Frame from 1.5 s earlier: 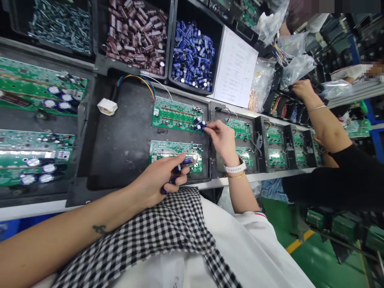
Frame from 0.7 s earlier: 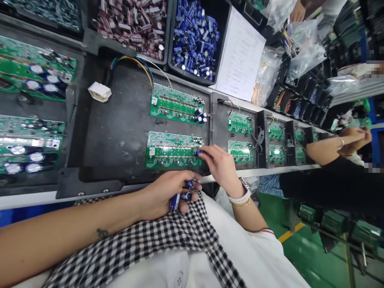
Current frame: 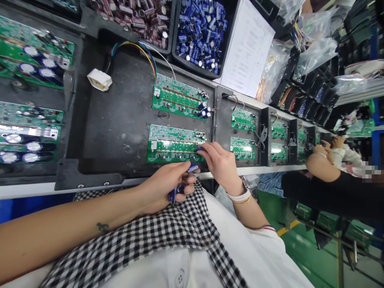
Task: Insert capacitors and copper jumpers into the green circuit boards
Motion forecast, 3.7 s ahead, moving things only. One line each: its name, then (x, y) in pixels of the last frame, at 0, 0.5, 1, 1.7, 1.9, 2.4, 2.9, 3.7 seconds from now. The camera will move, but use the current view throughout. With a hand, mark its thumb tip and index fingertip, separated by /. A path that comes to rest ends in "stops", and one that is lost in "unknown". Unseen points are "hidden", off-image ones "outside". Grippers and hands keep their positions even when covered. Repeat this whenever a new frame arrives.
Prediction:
handful of blue capacitors: (181, 186) (183, 193) (180, 197) (185, 192) (191, 183) (188, 177) (187, 170) hidden
blue capacitor: hidden hidden (199, 174) (205, 154) (206, 152) (205, 152) (205, 153) (203, 156)
left hand: (192, 164)/(197, 172) (197, 169)/(204, 173) (200, 175)/(203, 177) (195, 172)/(202, 182) (193, 177)/(200, 181) (190, 171)/(192, 172) (187, 162)/(194, 170) (156, 19)/outside
right hand: (199, 152)/(199, 147) (205, 160)/(200, 156) (203, 164)/(196, 157) (211, 156)/(204, 151) (210, 157)/(204, 151) (209, 155)/(205, 150) (208, 158)/(204, 154) (211, 165)/(211, 160)

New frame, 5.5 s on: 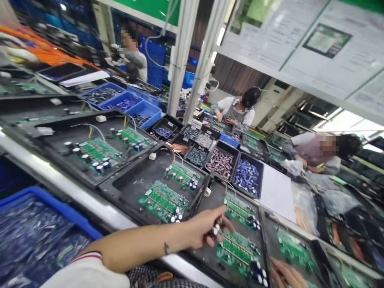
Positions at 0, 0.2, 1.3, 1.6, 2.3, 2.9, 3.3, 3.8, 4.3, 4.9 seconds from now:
handful of brown capacitors: (217, 230) (227, 243) (231, 230) (234, 232) (231, 229) (228, 230) (225, 221) (225, 220) (226, 214) (231, 239)
brown capacitor: hidden hidden (255, 212) (258, 217) (246, 215) hidden hidden hidden hidden hidden
brown capacitor: hidden hidden hidden hidden (238, 218) (239, 210) (236, 207) hidden hidden hidden
left hand: (229, 205)/(232, 231) (236, 216)/(232, 236) (240, 222)/(243, 224) (244, 220)/(245, 228) (236, 218)/(240, 222) (235, 216)/(239, 219) (229, 209)/(234, 214) (229, 212)/(234, 213) (232, 212)/(233, 211) (248, 235)/(244, 233)

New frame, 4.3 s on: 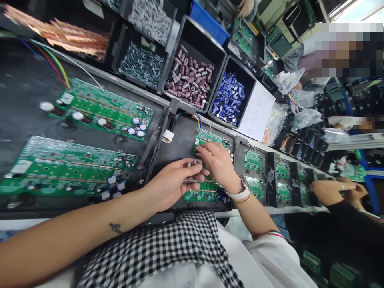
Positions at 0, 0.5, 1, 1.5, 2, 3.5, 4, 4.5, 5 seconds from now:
handful of brown capacitors: (192, 171) (196, 207) (192, 186) hidden hidden hidden hidden hidden hidden
brown capacitor: hidden (225, 181) (236, 184) (234, 186) (217, 181) (220, 156) stops
handful of brown capacitors: hidden hidden hidden hidden hidden hidden (202, 181) (204, 191) (201, 187)
brown capacitor: hidden hidden hidden hidden hidden hidden (211, 165) (209, 171) (215, 156)
left hand: (201, 167)/(203, 165) (220, 204)/(214, 193) (209, 175)/(205, 179) (209, 88)/(202, 78) (206, 97)/(200, 87) unknown
right hand: (200, 155)/(194, 151) (233, 193)/(229, 183) (246, 185)/(238, 183) (242, 187)/(233, 186) (225, 186)/(216, 182) (224, 156)/(219, 155) (221, 159)/(218, 156) (220, 177)/(211, 168) (219, 156)/(215, 155)

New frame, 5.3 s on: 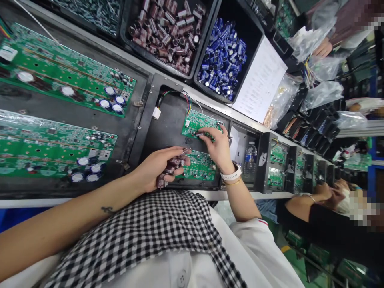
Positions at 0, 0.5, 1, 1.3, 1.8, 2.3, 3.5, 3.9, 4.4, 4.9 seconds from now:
handful of brown capacitors: (171, 169) (168, 167) (167, 165) (166, 165) (153, 159) hidden hidden hidden hidden hidden
brown capacitor: (187, 150) (184, 148) (184, 147) (189, 131) stops
blue capacitor: hidden hidden hidden hidden hidden (234, 97) (221, 132) stops
blue capacitor: hidden hidden hidden hidden hidden hidden hidden (217, 148) (214, 149) (219, 140)
left hand: (184, 151)/(188, 154) (181, 151)/(182, 150) (181, 147)/(182, 151) (179, 151)/(184, 153) (173, 136)/(182, 139) (230, 48)/(226, 32) unknown
right hand: (202, 135)/(198, 132) (202, 135)/(197, 133) (190, 147)/(186, 134) (191, 133)/(187, 131) (189, 133)/(183, 130) (233, 100)/(229, 94) (223, 134)/(219, 133) (219, 133)/(216, 132) (218, 152)/(217, 148) (223, 141)/(219, 140)

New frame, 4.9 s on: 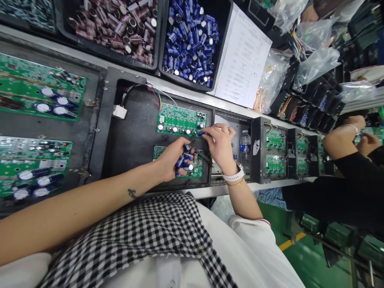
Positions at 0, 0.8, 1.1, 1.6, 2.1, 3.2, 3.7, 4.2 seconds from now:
handful of blue capacitors: (185, 160) (182, 160) (186, 158) (183, 159) (185, 157) (178, 172) (177, 177) (174, 217)
blue capacitor: hidden hidden hidden hidden (193, 144) (207, 134) stops
blue capacitor: hidden hidden hidden hidden hidden hidden (185, 164) (199, 166)
left hand: (193, 143)/(193, 151) (195, 141)/(194, 144) (197, 144)/(202, 147) (195, 143)/(194, 148) (192, 137)/(198, 150) (185, 157)/(193, 161) (185, 155)/(185, 172) (193, 199)/(196, 200)
right hand: (204, 134)/(200, 133) (201, 136)/(197, 131) (208, 134)/(204, 131) (207, 128)/(205, 128) (202, 139)/(201, 130) (211, 135)/(211, 139) (197, 156)/(194, 147) (201, 169)/(197, 163)

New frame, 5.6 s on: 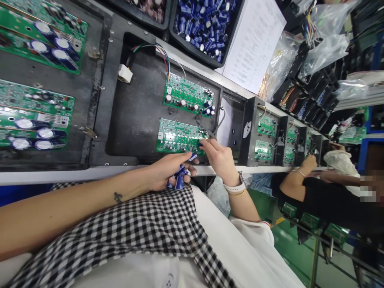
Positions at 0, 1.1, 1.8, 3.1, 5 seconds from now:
handful of blue capacitors: (181, 175) (182, 175) (183, 184) (181, 172) hidden
blue capacitor: (193, 157) (200, 151) stops
blue capacitor: hidden (193, 166) (208, 147) (206, 146) (210, 146)
blue capacitor: hidden hidden hidden (195, 162) (211, 151)
left hand: (193, 154)/(198, 162) (196, 159)/(193, 167) (201, 171)/(203, 174) (195, 158)/(196, 163) unknown
right hand: (202, 149)/(199, 141) (201, 157)/(199, 151) (209, 149)/(209, 144) (207, 147)/(207, 146) (212, 156)/(212, 154)

